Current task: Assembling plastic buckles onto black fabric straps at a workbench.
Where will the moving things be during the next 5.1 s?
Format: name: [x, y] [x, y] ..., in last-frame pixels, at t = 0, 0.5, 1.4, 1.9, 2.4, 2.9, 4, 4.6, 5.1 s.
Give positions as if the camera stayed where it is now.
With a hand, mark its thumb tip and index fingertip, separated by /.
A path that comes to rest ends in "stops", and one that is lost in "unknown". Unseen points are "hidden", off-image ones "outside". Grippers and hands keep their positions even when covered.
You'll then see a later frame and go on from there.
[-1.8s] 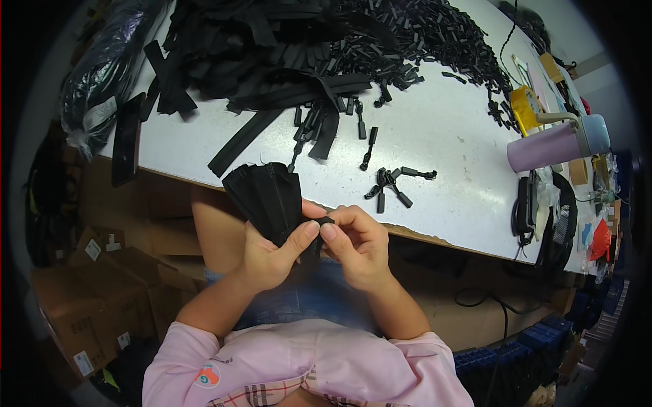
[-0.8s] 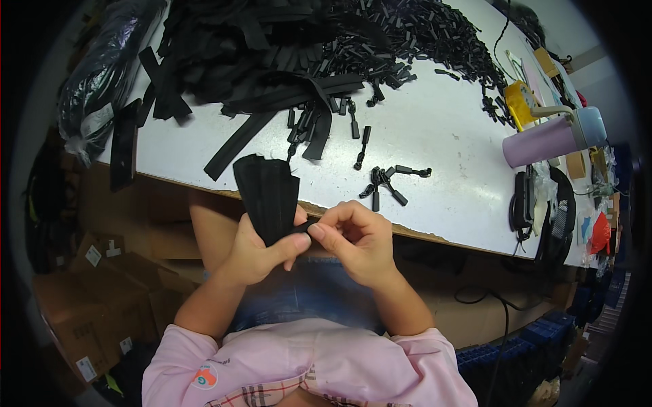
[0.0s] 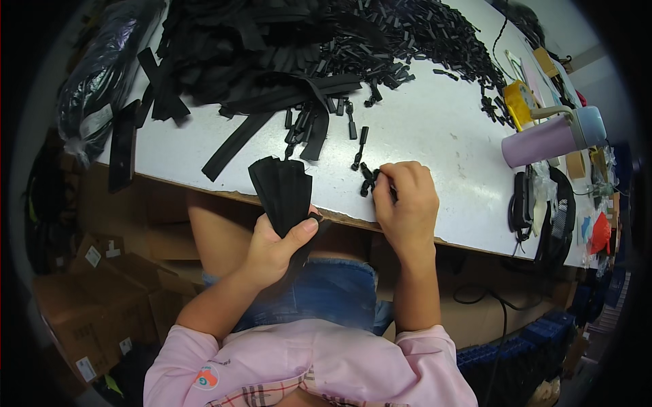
bundle of black zipper straps: [283, 195] [283, 209] [269, 201] [267, 204] [268, 206] [267, 199] [269, 207] [274, 251] [278, 195]
black plastic zipper slider: [347, 220] [329, 234] [328, 214] hidden hidden hidden hidden hidden hidden
black plastic zipper slider: [374, 192] [374, 192] [374, 192] [374, 192] [374, 192] [374, 192] [374, 192] [374, 192] [339, 215]
left hand: [311, 223]/[313, 217] [320, 237]/[320, 228] [313, 226]/[314, 211] [312, 236]/[316, 219] [314, 229]/[317, 214] [305, 226]/[310, 222] [311, 230]/[312, 215] [317, 252]/[315, 233] [312, 221]/[312, 217]
right hand: [387, 179]/[388, 168] [342, 233]/[337, 224] [336, 221]/[350, 209] [334, 233]/[334, 230] [327, 231]/[330, 229] [319, 229]/[325, 221] [327, 235]/[323, 230] [325, 232]/[323, 231] [351, 216]/[348, 207]

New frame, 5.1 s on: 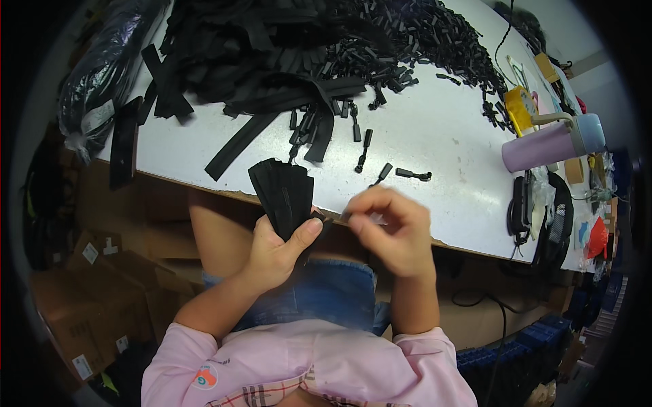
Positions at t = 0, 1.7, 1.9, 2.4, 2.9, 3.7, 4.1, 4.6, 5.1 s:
bundle of black zipper straps: [283, 196] [300, 215] [282, 207] [269, 208] [275, 204] [267, 198] [296, 200] [292, 265] [290, 202]
black plastic zipper slider: [345, 217] [336, 237] [334, 223] [330, 218] hidden hidden hidden hidden hidden
left hand: [316, 223]/[316, 218] [328, 243]/[327, 230] [324, 237]/[324, 224] [316, 231]/[316, 213] unknown
right hand: [356, 218]/[353, 209] [344, 234]/[341, 228] [338, 234]/[338, 222] [331, 232]/[334, 227] [331, 232]/[330, 230] [315, 247]/[320, 238] [311, 232]/[314, 215] [333, 249]/[333, 251] [371, 211]/[378, 200]

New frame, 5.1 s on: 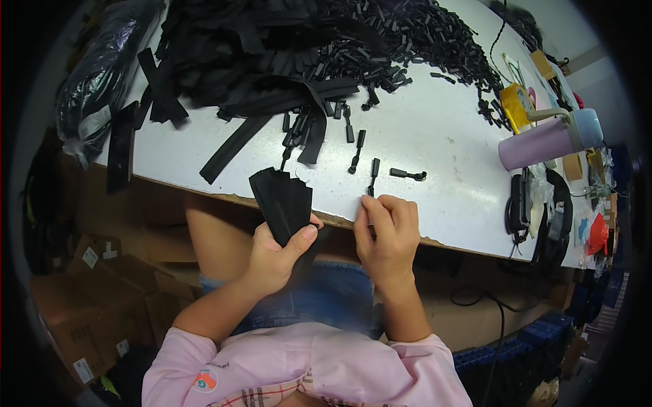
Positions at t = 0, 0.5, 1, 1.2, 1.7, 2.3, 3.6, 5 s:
bundle of black zipper straps: [283, 203] [285, 209] [276, 205] [271, 212] [276, 209] [273, 204] [259, 243] [275, 203]
black plastic zipper slider: [373, 178] [336, 221] [338, 210] [325, 206] hidden hidden hidden hidden
left hand: [313, 227]/[317, 224] [322, 231]/[322, 225] [319, 232]/[320, 220] [315, 228]/[315, 212] [315, 236]/[319, 223] [312, 231]/[316, 222] [301, 239]/[302, 230] [307, 226]/[306, 218]
right hand: [365, 211]/[371, 199] [343, 231]/[346, 225] [333, 231]/[333, 223] [326, 232]/[331, 224] [330, 240]/[330, 238] [324, 241]/[323, 236] [313, 224]/[310, 226] [347, 233]/[341, 216]

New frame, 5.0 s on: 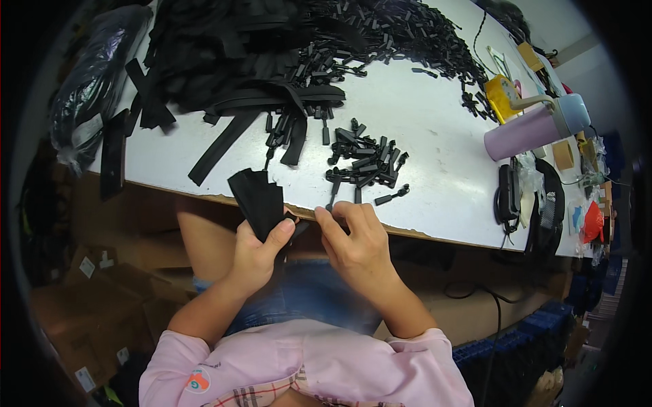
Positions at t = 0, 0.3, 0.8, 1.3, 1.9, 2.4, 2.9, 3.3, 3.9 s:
bundle of black zipper straps: [260, 202] [275, 207] [272, 206] [270, 205] [253, 210] [256, 205] [251, 209] [244, 204] [268, 209]
black plastic zipper slider: [333, 192] [331, 187] [303, 202] [299, 210] [297, 213] hidden hidden hidden hidden
left hand: [291, 224]/[290, 216] [301, 229]/[304, 223] [301, 227]/[303, 221] [302, 232]/[307, 226] [291, 222]/[294, 209] [296, 230]/[302, 216] [293, 230]/[297, 214] [289, 230]/[294, 225] [290, 234]/[294, 230]
right hand: [333, 229]/[325, 213] [336, 218]/[331, 202] [313, 232]/[313, 221] [313, 229]/[315, 221] [304, 230]/[308, 215] [314, 229]/[314, 228] [305, 234]/[306, 231] [306, 230]/[310, 226] [291, 224]/[296, 204]

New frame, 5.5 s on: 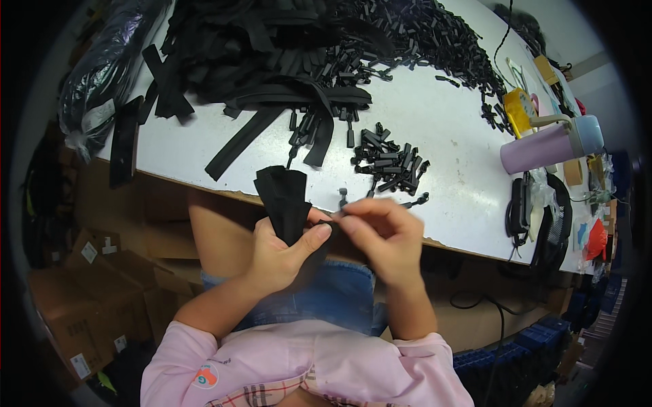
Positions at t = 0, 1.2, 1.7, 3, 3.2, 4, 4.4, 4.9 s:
bundle of black zipper straps: [285, 203] [278, 201] [273, 203] [290, 214] [289, 212] [248, 202] [283, 206] [272, 243]
left hand: [326, 226]/[326, 218] [316, 232]/[323, 220] [316, 226]/[322, 209] [321, 242]/[318, 234] [320, 241]/[319, 233] [283, 214]/[288, 213] [295, 240]/[304, 238] [317, 250]/[319, 238]
right hand: [349, 219]/[350, 209] [333, 238]/[334, 238] [328, 233]/[330, 229] [324, 239]/[327, 227] [328, 237]/[332, 226] [297, 254]/[297, 238] [320, 237]/[325, 226] [326, 247]/[328, 247]

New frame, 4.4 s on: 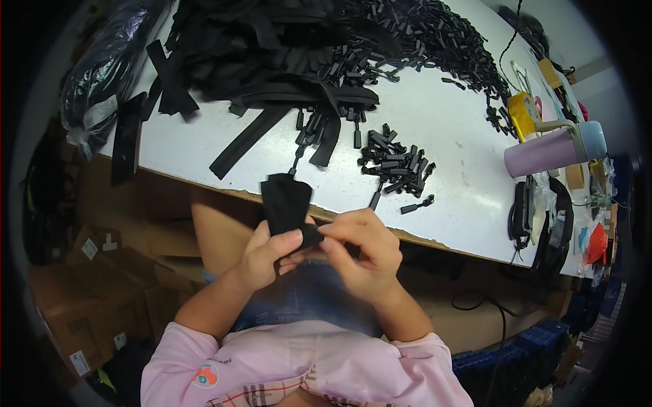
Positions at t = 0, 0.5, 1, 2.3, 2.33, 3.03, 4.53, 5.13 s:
bundle of black zipper straps: [286, 207] [275, 244] [281, 195] [272, 210] [276, 214] [282, 201] [294, 210] [277, 234]
left hand: [298, 241]/[307, 238] [320, 251]/[323, 239] [315, 222]/[314, 216] [315, 228]/[317, 211] [317, 228]/[318, 211] [322, 230]/[330, 216] [314, 249]/[314, 235] [316, 239]/[317, 230]
right hand: [323, 239]/[329, 227] [330, 248]/[332, 248] [368, 175]/[373, 173] [337, 225]/[343, 216] [334, 227]/[341, 217] [333, 232]/[332, 232] [309, 240]/[310, 222] [328, 236]/[327, 236]

